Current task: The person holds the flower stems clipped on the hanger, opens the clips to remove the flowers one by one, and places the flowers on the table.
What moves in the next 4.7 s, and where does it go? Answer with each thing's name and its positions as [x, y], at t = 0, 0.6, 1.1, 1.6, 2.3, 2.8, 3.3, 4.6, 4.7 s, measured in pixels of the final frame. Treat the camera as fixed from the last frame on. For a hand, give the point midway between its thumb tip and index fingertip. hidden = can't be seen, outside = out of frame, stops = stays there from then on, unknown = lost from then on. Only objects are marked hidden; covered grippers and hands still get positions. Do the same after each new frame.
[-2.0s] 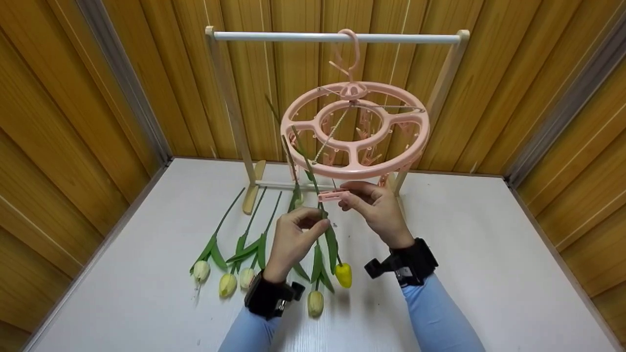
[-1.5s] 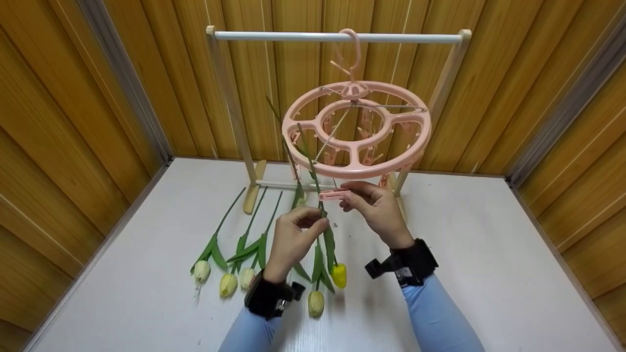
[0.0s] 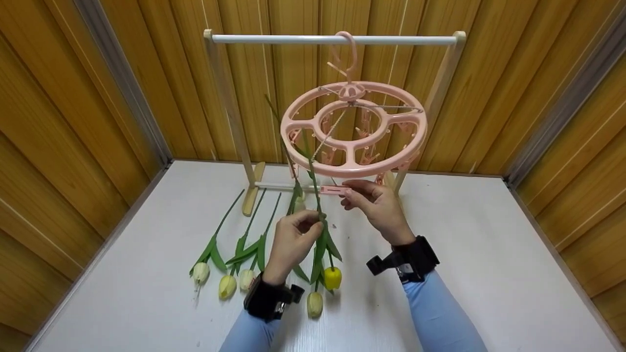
bright yellow tulip: [322, 221] [321, 226] [318, 234] [322, 238] [333, 242] [341, 251] [346, 258] stops
left hand: [329, 224] [327, 228] [323, 237] [326, 241] [337, 243] [344, 249] stops
right hand: [350, 192] [356, 188] [361, 196] [368, 206] [375, 219] [374, 225] [372, 229] stops

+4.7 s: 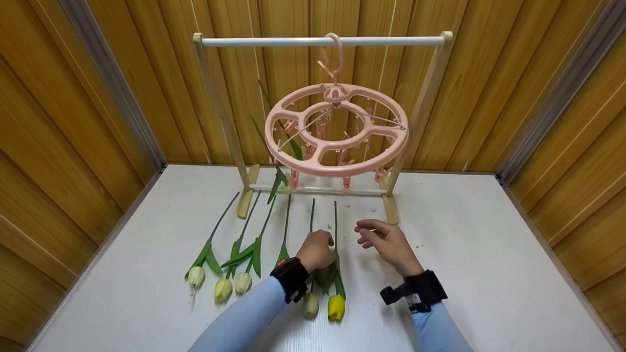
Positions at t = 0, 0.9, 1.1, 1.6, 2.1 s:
left hand: [339, 254] [291, 199] [282, 184] [274, 160] [283, 161]
right hand: [364, 230] [363, 224] [363, 214] [357, 197] [362, 190]

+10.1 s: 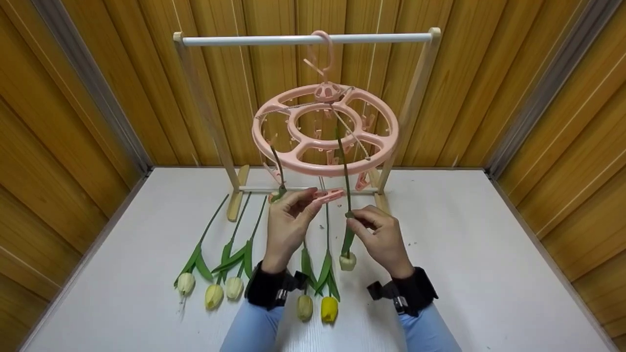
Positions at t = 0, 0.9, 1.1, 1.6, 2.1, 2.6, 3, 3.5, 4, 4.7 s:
white tulip: [349, 216] [369, 216] [379, 216] [394, 218] [390, 225] [379, 235] [371, 243] [362, 252] [358, 256] [357, 258]
left hand: [324, 199] [305, 190] [303, 187] [304, 187] [308, 195] [309, 205] [314, 215] [317, 219] stops
right hand: [352, 221] [370, 223] [379, 223] [394, 224] [392, 231] [381, 240] [375, 248] [366, 257] [362, 262] [362, 263]

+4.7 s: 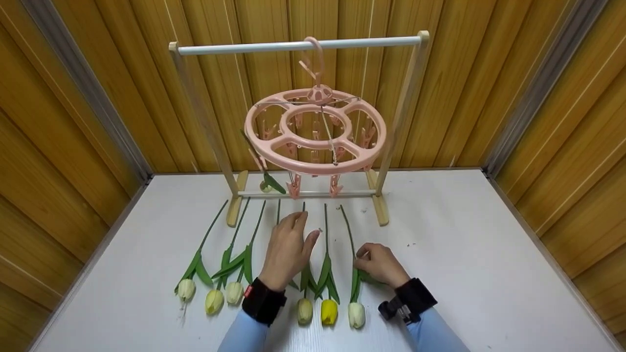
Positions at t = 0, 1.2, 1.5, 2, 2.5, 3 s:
left hand: [317, 224] [295, 209] [281, 203] [266, 183] [257, 165] [251, 153]
right hand: [361, 264] [362, 258] [358, 255] [353, 242] [348, 227] [343, 224]

